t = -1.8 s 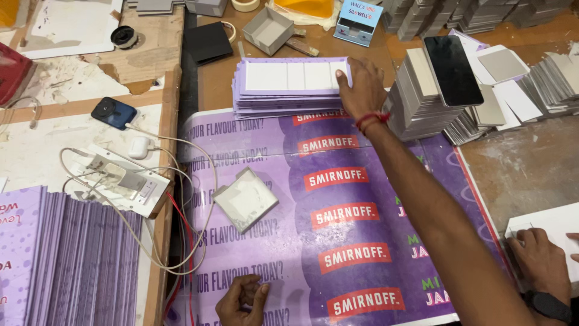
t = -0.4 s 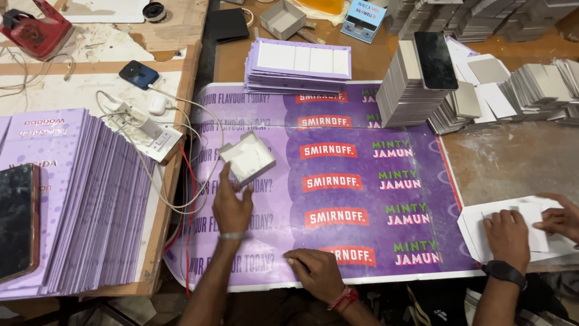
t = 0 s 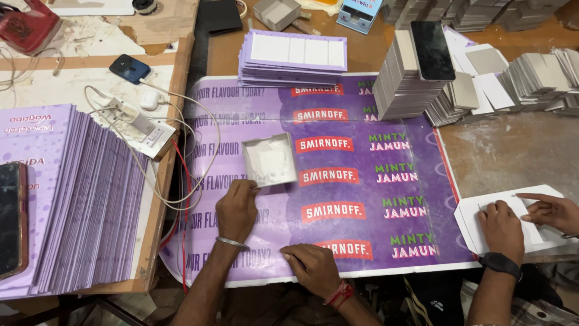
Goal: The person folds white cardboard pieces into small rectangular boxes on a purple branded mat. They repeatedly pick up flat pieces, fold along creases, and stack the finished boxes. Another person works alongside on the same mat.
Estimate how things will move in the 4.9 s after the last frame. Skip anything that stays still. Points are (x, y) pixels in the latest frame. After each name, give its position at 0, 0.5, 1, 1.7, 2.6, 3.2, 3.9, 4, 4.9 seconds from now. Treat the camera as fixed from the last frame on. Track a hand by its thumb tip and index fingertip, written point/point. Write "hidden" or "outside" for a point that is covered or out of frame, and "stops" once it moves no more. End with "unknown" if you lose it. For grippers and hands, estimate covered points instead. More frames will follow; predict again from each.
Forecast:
small open grey cardboard box: (270, 160) (272, 161) (245, 119) (254, 121) stops
left hand: (256, 188)/(253, 186) (251, 184)/(251, 183) (235, 147)/(235, 141) (251, 112)/(254, 114) (297, 198)/(276, 185) (304, 216)/(310, 205) (273, 200)/(278, 202) (264, 199)/(266, 219) (238, 206)/(234, 204)

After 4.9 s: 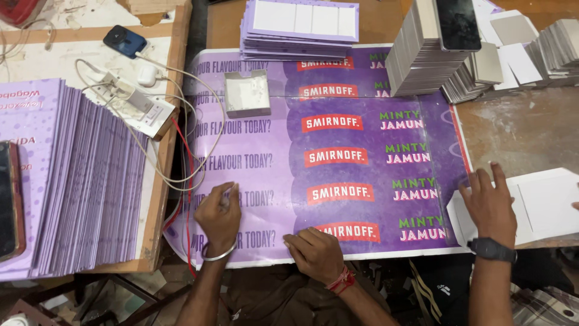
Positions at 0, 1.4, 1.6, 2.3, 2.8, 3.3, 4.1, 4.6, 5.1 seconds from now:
left hand: (236, 184)/(232, 183) (246, 193)/(242, 190) (245, 193)/(241, 190) (243, 190)/(239, 188) stops
right hand: (288, 242)/(287, 237) (287, 245)/(288, 240) (286, 247)/(286, 239) (285, 244)/(284, 239) (288, 240)/(287, 233) (287, 240)/(285, 233) (289, 232)/(287, 227) (380, 159)/(378, 160) (343, 158)/(340, 155)

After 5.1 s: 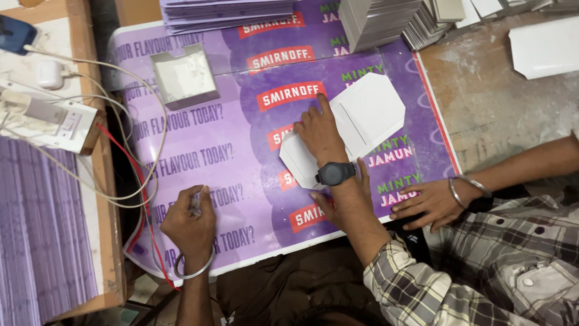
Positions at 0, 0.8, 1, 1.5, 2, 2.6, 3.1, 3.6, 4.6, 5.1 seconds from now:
white creased cardboard piece with purple flaps: (342, 131) (310, 201) (309, 199) (281, 207) (281, 206) (281, 208) (283, 205) (270, 158) (266, 203) (270, 206)
left hand: (205, 188)/(199, 187) (206, 189)/(199, 189) (218, 191)/(216, 191) (245, 218)/(241, 191) (239, 192)/(240, 185) (303, 213)/(263, 185) (291, 242)/(288, 231) (271, 215)/(240, 180) (238, 194)/(240, 184) (303, 208)/(261, 179)
right hand: (307, 129)/(304, 126) (304, 250)/(284, 228) (297, 254)/(286, 231) (267, 231)/(263, 178) (295, 189)/(284, 170) (305, 201)/(288, 178) (303, 194)/(294, 168) (297, 191)/(292, 163) (290, 196)/(274, 174) (300, 201)/(283, 174)

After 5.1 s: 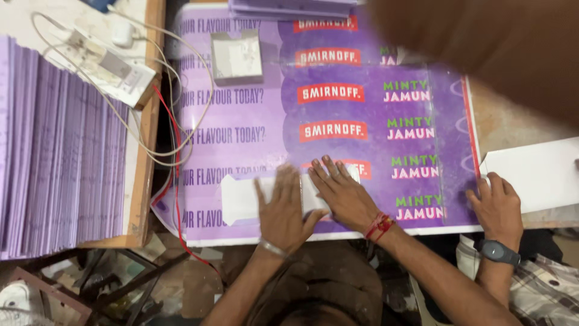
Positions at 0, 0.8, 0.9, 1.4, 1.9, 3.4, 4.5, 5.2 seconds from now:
left hand: (323, 203)/(289, 168) (309, 215)/(308, 209) (308, 213)/(307, 208) (307, 214)/(306, 210) (302, 213)/(303, 210) (304, 212)/(306, 210) (273, 205)/(267, 198) (251, 181)/(227, 163)
right hand: (321, 197)/(311, 167) (313, 199)/(303, 160) (314, 199)/(303, 161) (314, 202)/(309, 165) (310, 201)/(305, 165) (479, 173)/(482, 170) (305, 198)/(314, 149) (294, 192)/(304, 165)

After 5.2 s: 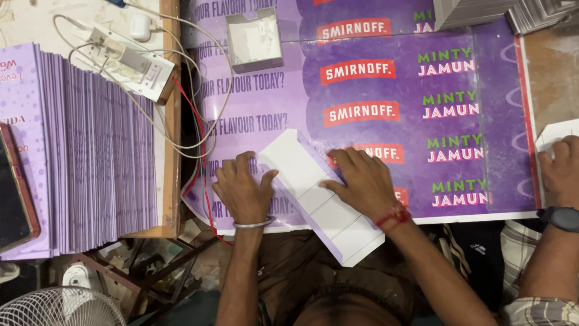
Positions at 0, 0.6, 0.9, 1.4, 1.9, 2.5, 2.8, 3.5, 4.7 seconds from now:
white creased cardboard piece with purple flaps: (321, 197) (320, 196) (305, 209) (305, 213) (305, 217) (306, 214) (305, 214) (307, 214) (302, 212)
black smartphone in red case: (14, 188) (14, 188) (14, 188) (14, 188) (4, 188) outside outside hidden outside
pale striped cloth: outside outside outside outside outside hidden hidden (31, 193) outside
left hand: (276, 174)/(250, 156) (278, 168)/(258, 161) (277, 165)/(263, 151) (284, 167)/(265, 142) unknown
right hand: (321, 187)/(331, 158) (306, 144)/(307, 128) (311, 148)/(316, 138) (312, 157)/(317, 131) (310, 163)/(316, 133) (311, 160)/(316, 131) (312, 160)/(317, 133) (314, 160)/(318, 135) (317, 163)/(328, 142)

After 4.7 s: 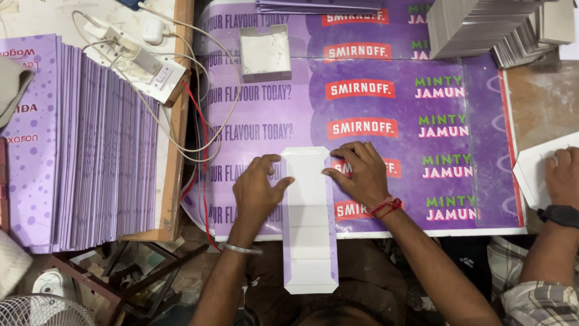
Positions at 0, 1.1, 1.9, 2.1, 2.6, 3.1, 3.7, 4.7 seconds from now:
white creased cardboard piece with purple flaps: (308, 220) (318, 228) (322, 229) (321, 230) (322, 234) (316, 216) (287, 199) (290, 218)
left hand: (294, 181)/(278, 159) (291, 178)/(287, 162) (323, 198)/(285, 159) (338, 195)/(302, 155) (315, 269)/(287, 247) (282, 181)/(303, 161) (268, 166)/(239, 124) (278, 176)/(273, 153)
right hand: (324, 173)/(335, 155) (322, 181)/(323, 155) (322, 173)/(324, 165) (321, 172)/(322, 163) (321, 171)/(322, 158) (363, 206)/(367, 184) (311, 173)/(315, 146) (308, 180)/(304, 138)

